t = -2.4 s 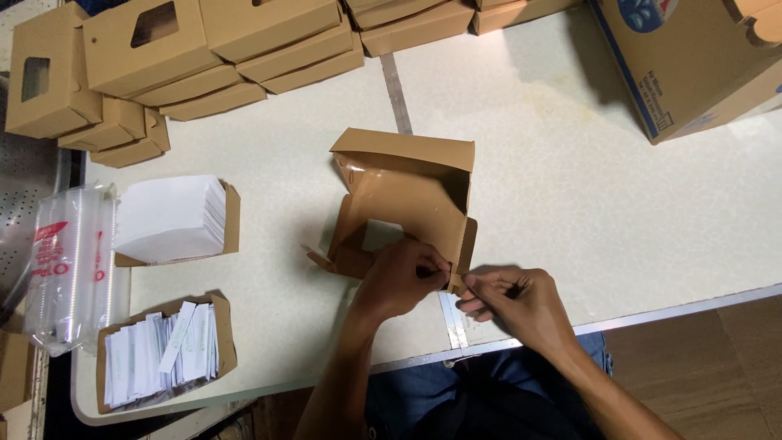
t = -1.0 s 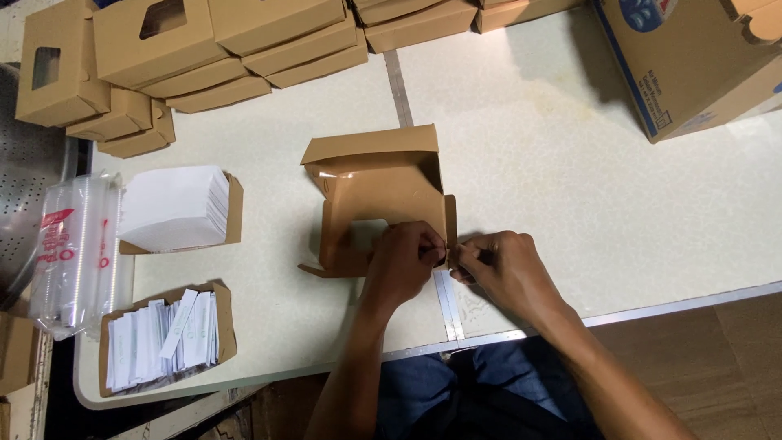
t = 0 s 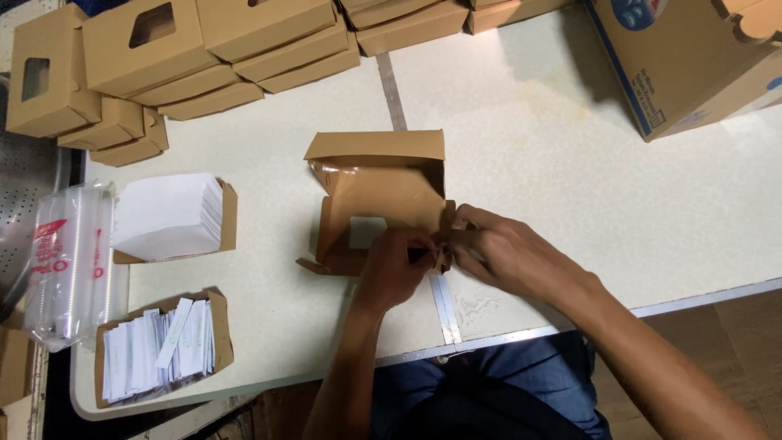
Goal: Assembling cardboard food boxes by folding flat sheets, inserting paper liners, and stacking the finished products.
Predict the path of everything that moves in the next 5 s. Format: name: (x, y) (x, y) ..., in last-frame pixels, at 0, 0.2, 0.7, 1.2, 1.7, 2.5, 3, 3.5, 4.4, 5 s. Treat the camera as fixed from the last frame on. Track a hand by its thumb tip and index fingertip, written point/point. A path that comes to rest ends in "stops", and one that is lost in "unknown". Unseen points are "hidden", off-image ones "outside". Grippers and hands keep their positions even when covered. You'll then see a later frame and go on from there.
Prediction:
brown cardboard food box with window: (379, 202) (377, 205) (382, 206) (381, 206) (378, 207) (384, 208) (374, 204) (372, 207) (429, 191) (404, 221)
left hand: (438, 256)/(438, 248) (438, 260)/(438, 243) (439, 261)/(437, 236) (438, 267)/(439, 258) (440, 266)/(442, 255) (441, 266)/(446, 257) (433, 260)/(437, 247) (428, 268)/(433, 252) (337, 305)/(352, 274) (421, 286)/(436, 276)
right hand: (454, 251)/(452, 254) (453, 263)/(454, 261) (456, 256)/(460, 256) (454, 260)/(460, 279) (452, 267)/(447, 274) (455, 280)/(451, 282) (442, 264)/(441, 274) (431, 262)/(430, 274) (506, 229)/(501, 212) (488, 207)/(476, 196)

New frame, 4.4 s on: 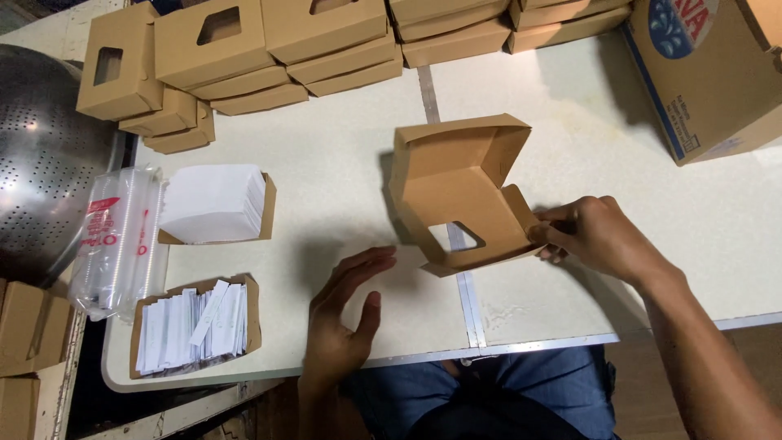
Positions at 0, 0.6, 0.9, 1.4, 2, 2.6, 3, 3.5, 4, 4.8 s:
brown cardboard food box with window: (462, 196) (442, 219) (409, 207) (412, 218) (427, 209) (427, 210) (425, 198) (418, 205) (426, 212) (426, 199)
left hand: (378, 290)/(394, 262) (464, 276)/(477, 268) (460, 256)/(463, 248) (479, 240)/(480, 248) (497, 236)/(498, 239) (509, 235)/(488, 239) (477, 215)/(471, 226) (482, 220)/(476, 218) (482, 222)/(494, 226) (481, 220)/(478, 214)
right hand: (536, 237)/(530, 221) (520, 214)/(508, 204) (514, 236)/(497, 211) (491, 259)/(506, 222) (514, 246)/(523, 218) (492, 273)/(508, 211) (505, 245)/(507, 216) (513, 223)/(507, 214) (513, 221)/(509, 212) (500, 225)/(493, 214)

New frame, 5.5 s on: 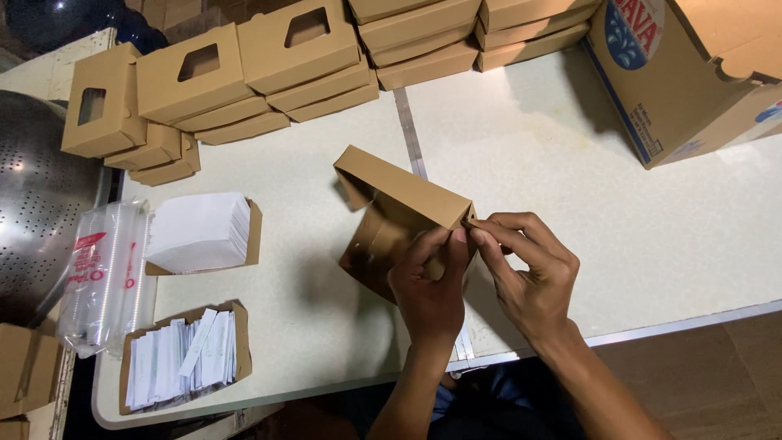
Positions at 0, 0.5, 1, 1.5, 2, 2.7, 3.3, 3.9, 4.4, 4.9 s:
brown cardboard food box with window: (401, 220) (399, 219) (400, 220) (404, 224) (422, 224) (427, 244) (435, 255) (431, 255) (422, 249) (419, 250)
left hand: (462, 230)/(465, 230) (456, 227)/(465, 223) (465, 228)/(457, 228) (448, 230)/(454, 233) (471, 254)/(478, 234) (478, 258)/(483, 232) (473, 271)/(478, 245) (479, 274)/(484, 244) (461, 260)/(468, 247) (471, 273)/(465, 240)
right hand: (478, 228)/(468, 222) (469, 235)/(474, 214) (474, 228)/(474, 220) (469, 233)/(468, 226) (482, 235)/(486, 222) (489, 235)/(491, 225) (492, 245)/(492, 233) (488, 241)/(493, 235) (475, 248)/(483, 233) (463, 246)/(468, 239)

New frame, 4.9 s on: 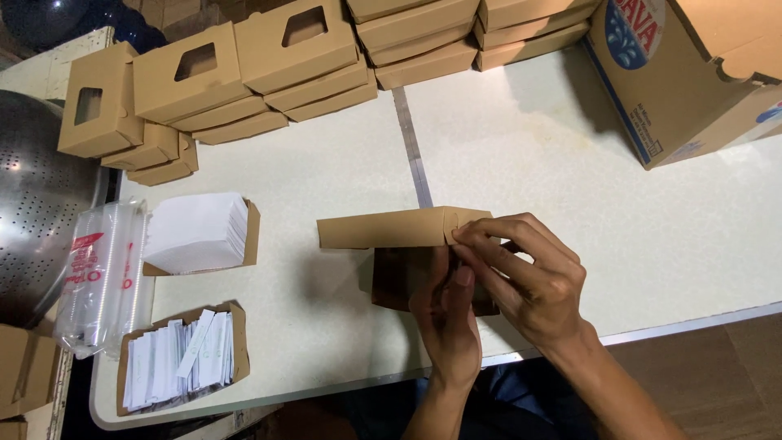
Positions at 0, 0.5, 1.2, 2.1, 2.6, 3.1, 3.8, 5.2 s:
brown cardboard food box with window: (413, 249) (408, 245) (392, 213) (380, 199) (380, 212) (385, 222) (395, 217) (389, 223)
left hand: (465, 273)/(459, 239) (443, 246)/(453, 254) (463, 246)/(458, 247) (340, 311)/(308, 284) (327, 217)/(316, 199) (338, 214)/(338, 218) (196, 251)/(183, 239) (167, 250)/(162, 233)
right hand: (456, 246)/(462, 238) (463, 264)/(447, 255) (469, 232)/(463, 197) (434, 194)/(431, 207) (433, 188)/(422, 186) (444, 183)/(430, 183) (439, 179)/(458, 212) (446, 190)/(433, 187)

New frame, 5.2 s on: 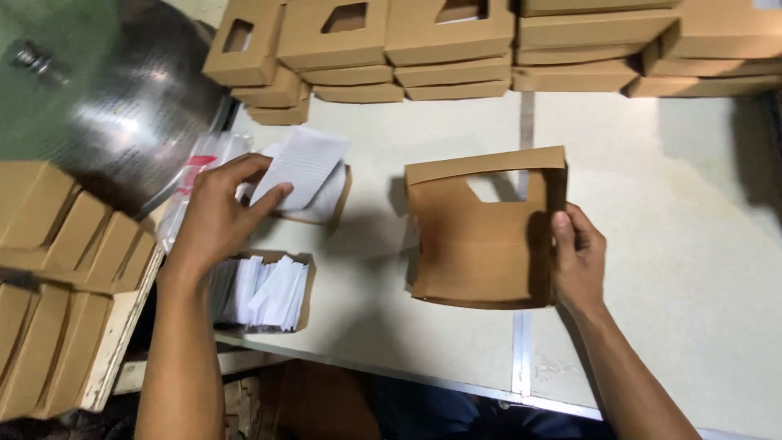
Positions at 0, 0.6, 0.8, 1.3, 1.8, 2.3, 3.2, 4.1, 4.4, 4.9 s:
brown cardboard food box with window: (485, 230) (488, 222) (485, 221) (485, 221) (487, 221) (488, 221) (485, 224) (507, 225) stops
white paper liner: (299, 169) (497, 251) (482, 245) (491, 260) (490, 264) (490, 259) (489, 262) (478, 264) stops
narrow white paper packet: (271, 284) (271, 284) (271, 284) (271, 284) (271, 284) (271, 284) (271, 284) (254, 291) (245, 292) (322, 249)
left hand: (284, 192)/(285, 175) (477, 252)/(495, 229) (451, 258)/(474, 220) (440, 251)/(469, 240) (452, 267)/(459, 237) (457, 251)/(470, 228) (468, 276)/(474, 269) (264, 293)/(256, 282) (250, 284)/(245, 280) (292, 262)/(294, 244)
right hand: (562, 217)/(546, 209) (564, 210)/(540, 202) (562, 212)/(540, 204) (560, 213)/(538, 205) (561, 213)/(541, 205) (564, 211)/(542, 201) (560, 213)/(538, 204) (582, 207)/(575, 204) unknown

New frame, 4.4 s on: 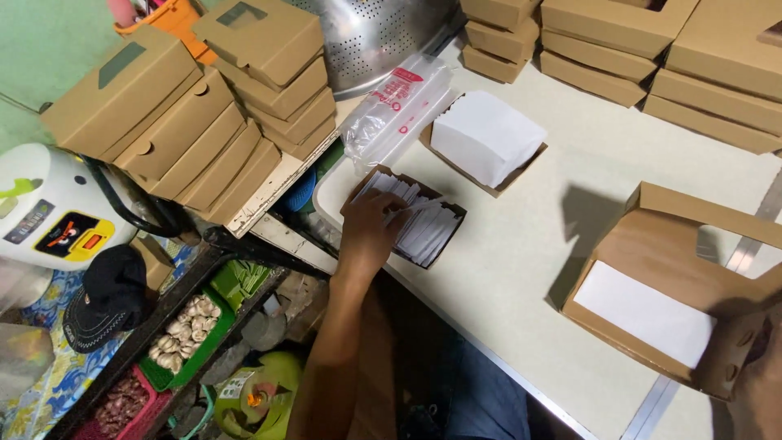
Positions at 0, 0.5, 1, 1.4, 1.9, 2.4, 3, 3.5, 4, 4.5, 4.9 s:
brown cardboard food box with window: (681, 291) (686, 289) (691, 292) (671, 285) (672, 284) (674, 317) (649, 330) (705, 335) (781, 327) outside (780, 318)
narrow white paper packet: (403, 218) (551, 220) (729, 306) (645, 344) (649, 345) (649, 345) hidden hidden hidden hidden hidden
left hand: (409, 213)/(407, 207) (505, 217)/(516, 201) (656, 283)/(682, 271) (612, 328)/(599, 332) (604, 259)/(576, 254) (588, 254)/(628, 230) (548, 326)/(619, 286) (615, 348)/(650, 298) (690, 337)/(692, 281) (676, 296)/(692, 277) (676, 293)/(694, 276)

